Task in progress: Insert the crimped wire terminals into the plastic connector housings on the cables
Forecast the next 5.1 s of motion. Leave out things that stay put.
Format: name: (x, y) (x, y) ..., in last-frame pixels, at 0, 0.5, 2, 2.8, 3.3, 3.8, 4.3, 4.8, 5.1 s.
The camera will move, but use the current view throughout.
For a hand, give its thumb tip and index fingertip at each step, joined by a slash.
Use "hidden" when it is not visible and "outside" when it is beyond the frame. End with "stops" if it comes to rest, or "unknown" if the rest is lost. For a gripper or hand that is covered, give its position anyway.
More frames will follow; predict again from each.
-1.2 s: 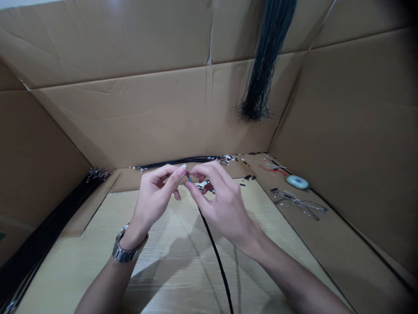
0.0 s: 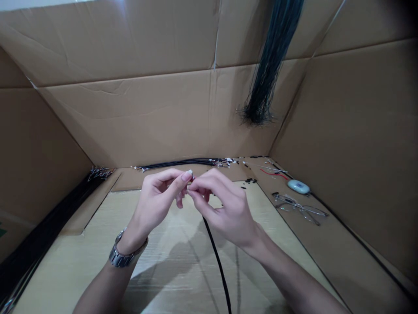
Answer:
black cable with colored wires: (215, 249) (216, 249) (219, 254) (221, 256) (222, 257) (220, 256) (213, 251) (218, 253) (220, 254)
white plastic connector housing: (190, 174) (182, 169) (182, 178) (182, 176) (181, 178) (183, 178) (182, 182) (185, 187) (187, 190)
left hand: (193, 174)/(194, 189) (183, 170)/(191, 176) (183, 188)/(189, 190) (186, 183)/(187, 187) (187, 189)/(193, 189) (186, 186)/(196, 195) (182, 176)/(186, 201) (189, 190)/(197, 206) (190, 193)/(198, 206)
right hand: (194, 188)/(190, 192) (187, 198)/(193, 185) (191, 213)/(184, 176) (194, 207)/(186, 174) (193, 206)/(185, 180) (193, 202)/(185, 183) (192, 197)/(189, 191) (200, 196)/(197, 198) (202, 196)/(201, 202)

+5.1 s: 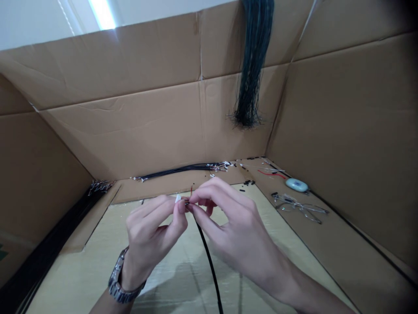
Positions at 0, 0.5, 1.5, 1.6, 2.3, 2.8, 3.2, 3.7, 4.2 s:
black cable with colored wires: (210, 260) (209, 260) (211, 261) (210, 260) (210, 262) (193, 248) (198, 256) (198, 250) (196, 246)
white plastic connector housing: (178, 199) (177, 197) (180, 190) (181, 191) (179, 190) (167, 187) (180, 196) (175, 194) (176, 197)
left hand: (181, 201)/(189, 214) (180, 200)/(189, 214) (179, 203)/(184, 203) (179, 201)/(185, 200) (180, 191)/(184, 198) (168, 186)/(175, 200) (180, 198)/(188, 212) (169, 191)/(181, 199) (177, 198)/(179, 200)
right hand: (192, 203)/(190, 209) (192, 202)/(190, 208) (191, 204)/(191, 203) (190, 205)/(191, 206) (188, 205)/(185, 210) (186, 202)/(191, 205) (176, 224)/(185, 206) (186, 203)/(184, 207) (186, 204)/(183, 184)

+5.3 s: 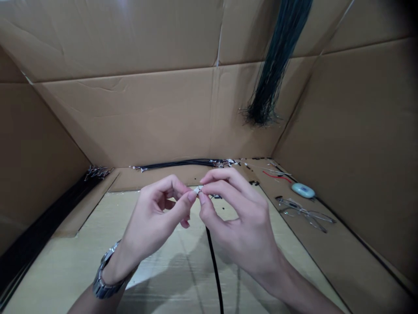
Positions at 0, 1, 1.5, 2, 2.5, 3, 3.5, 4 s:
black cable with colored wires: (214, 262) (215, 260) (225, 265) (228, 266) (227, 268) (229, 270) (234, 278) (259, 297)
white plastic connector housing: (197, 190) (194, 193) (198, 206) (201, 203) (198, 201) (198, 205) (204, 212) (208, 217)
left hand: (197, 191)/(191, 204) (198, 194)/(200, 214) (202, 208)/(210, 228) (205, 205)/(212, 228) (201, 202)/(201, 229) (200, 204)/(201, 231) (207, 214)/(209, 238) (206, 223)/(219, 242)
right hand: (204, 193)/(199, 205) (206, 194)/(200, 199) (203, 210)/(204, 213) (209, 208)/(206, 212) (219, 203)/(208, 212) (214, 206)/(205, 213) (211, 224)/(211, 228) (219, 231)/(220, 240)

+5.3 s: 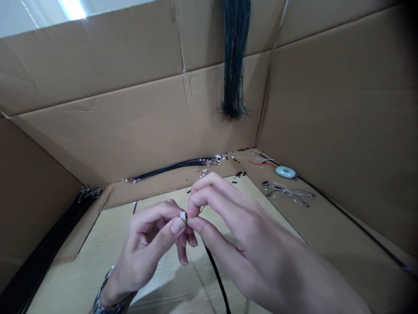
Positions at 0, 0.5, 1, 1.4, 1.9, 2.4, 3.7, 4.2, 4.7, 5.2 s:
black cable with colored wires: (216, 270) (234, 286) (237, 278) (231, 274) (220, 277) (216, 282) (204, 284) (188, 270) (205, 207) (187, 183)
white plastic connector housing: (183, 216) (191, 218) (193, 221) (186, 214) (178, 212) (182, 217) (176, 231) (158, 204) (164, 197) (167, 188)
left hand: (179, 220)/(191, 233) (190, 222)/(200, 236) (190, 224)/(202, 237) (180, 214)/(191, 235) (171, 212)/(176, 235) (176, 217)/(184, 236) (170, 226)/(176, 254) (157, 203)/(162, 225) (160, 195)/(163, 215) (165, 187)/(170, 204)
right hand: (193, 215)/(192, 230) (216, 228)/(202, 238) (204, 218)/(207, 229) (197, 215)/(192, 216) (192, 215)/(186, 226) (198, 221)/(189, 230) (178, 230)/(174, 233) (180, 212)/(165, 196) (192, 198)/(171, 178) (184, 189)/(169, 185)

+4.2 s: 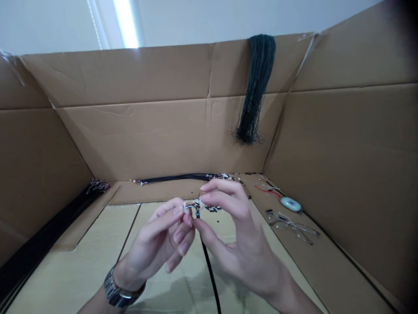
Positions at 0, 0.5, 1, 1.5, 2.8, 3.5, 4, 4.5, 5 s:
black cable with colored wires: (210, 266) (224, 218) (206, 195) (204, 219) (212, 232) (241, 237) (226, 239) (237, 228) (219, 228)
white plastic connector housing: (185, 207) (187, 202) (189, 195) (197, 228) (205, 233) (216, 239) (218, 242) (216, 228) (212, 228)
left hand: (182, 206)/(189, 225) (184, 200)/(185, 218) (188, 194)/(189, 210) (191, 225)/(196, 247) (199, 233)/(208, 249) (212, 240)/(225, 254) (220, 242)/(228, 259) (214, 230)/(222, 246) (208, 225)/(207, 245)
right hand: (201, 218)/(199, 201) (210, 208)/(198, 187) (201, 199)/(190, 193) (216, 220)/(199, 229) (216, 237)/(214, 245) (230, 239)/(222, 250) (235, 241)/(227, 252) (236, 237)/(222, 235) (237, 238)/(214, 231)

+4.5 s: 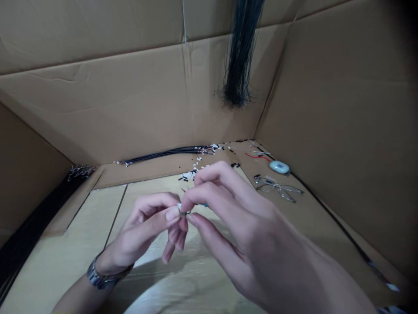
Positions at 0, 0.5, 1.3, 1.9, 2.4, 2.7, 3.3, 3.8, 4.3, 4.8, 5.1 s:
black cable with colored wires: (204, 206) (178, 210) (191, 217) (197, 221) (205, 227) (239, 219) (252, 310) outside (251, 310) (244, 312) (230, 285)
white plastic connector housing: (179, 209) (172, 211) (187, 218) (193, 221) (201, 224) (201, 219) (200, 235) (204, 241) (202, 234) (199, 237) (182, 219)
left hand: (175, 212)/(184, 229) (166, 209)/(165, 230) (184, 219)/(182, 239) (190, 219)/(190, 240) (200, 226)/(205, 250) (204, 223)/(207, 245) (197, 235)/(200, 261) (204, 242)/(212, 272) (205, 235)/(209, 266) (198, 238)/(203, 269) (182, 217)/(187, 243)
right hand: (202, 217)/(183, 218) (199, 220)/(166, 217) (215, 226)/(183, 218) (227, 232)/(188, 224) (236, 241)/(202, 240) (231, 236)/(206, 240) (223, 235)/(209, 246) (228, 260)/(213, 265) (224, 237)/(206, 242) (222, 239)/(205, 246) (202, 217)/(200, 196)

